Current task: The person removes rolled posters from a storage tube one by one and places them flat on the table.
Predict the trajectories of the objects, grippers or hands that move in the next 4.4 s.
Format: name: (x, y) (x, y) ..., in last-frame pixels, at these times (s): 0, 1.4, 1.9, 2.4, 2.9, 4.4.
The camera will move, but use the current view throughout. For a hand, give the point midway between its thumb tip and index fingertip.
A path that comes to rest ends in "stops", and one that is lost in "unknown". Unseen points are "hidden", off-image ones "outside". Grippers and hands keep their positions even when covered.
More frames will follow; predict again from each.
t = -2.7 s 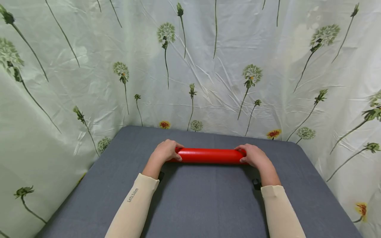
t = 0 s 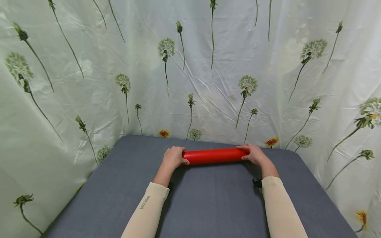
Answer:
red storage tube: (214, 156) (218, 156) (220, 155) (222, 155) stops
left hand: (185, 157) (188, 157) (192, 157) (194, 158) (191, 153) (183, 161)
right hand: (239, 154) (207, 153) (201, 156) (198, 158) stops

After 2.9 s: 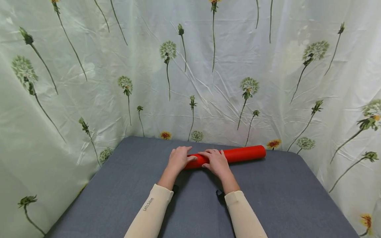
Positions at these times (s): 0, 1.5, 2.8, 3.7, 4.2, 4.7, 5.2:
red storage tube: (224, 157) (226, 157) (228, 157) (232, 158) (233, 159) stops
left hand: (192, 154) (184, 163) (181, 165) (180, 167) stops
right hand: (199, 160) (200, 160) (203, 160) (207, 161) (207, 162) (208, 162) (210, 161)

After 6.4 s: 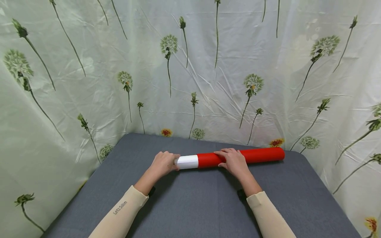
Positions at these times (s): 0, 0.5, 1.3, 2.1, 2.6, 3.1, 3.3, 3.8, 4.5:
red storage tube: (241, 157) (242, 157) (244, 157) (246, 157) (247, 156) (249, 156) (249, 156) (249, 156) hidden

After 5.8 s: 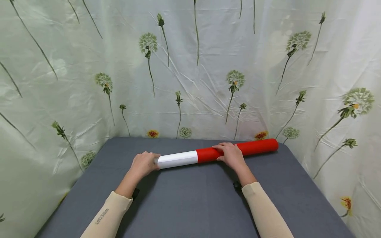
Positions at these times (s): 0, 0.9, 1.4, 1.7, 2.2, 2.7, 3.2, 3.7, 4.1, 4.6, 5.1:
red storage tube: (238, 150) (238, 150) (240, 149) (240, 150) (241, 150) (243, 149) (243, 149) (244, 149) stops

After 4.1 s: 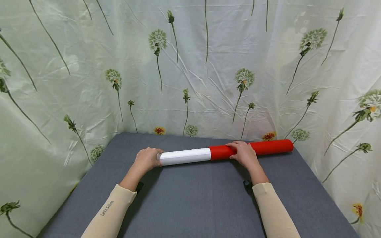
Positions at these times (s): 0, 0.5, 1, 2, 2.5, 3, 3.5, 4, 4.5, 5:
red storage tube: (252, 150) (253, 149) (253, 149) (255, 149) (256, 149) (257, 149) (258, 150) stops
left hand: (160, 160) (160, 160) (159, 160) (158, 160) (158, 160) (157, 160) (154, 159) (153, 159) stops

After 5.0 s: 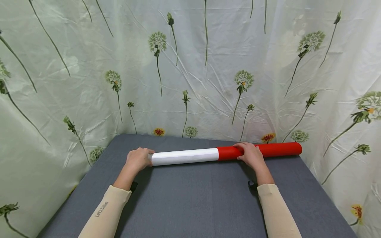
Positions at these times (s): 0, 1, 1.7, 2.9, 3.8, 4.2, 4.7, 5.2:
left hand: (150, 159) (149, 159) (147, 159) (143, 159) (140, 158) (139, 158) stops

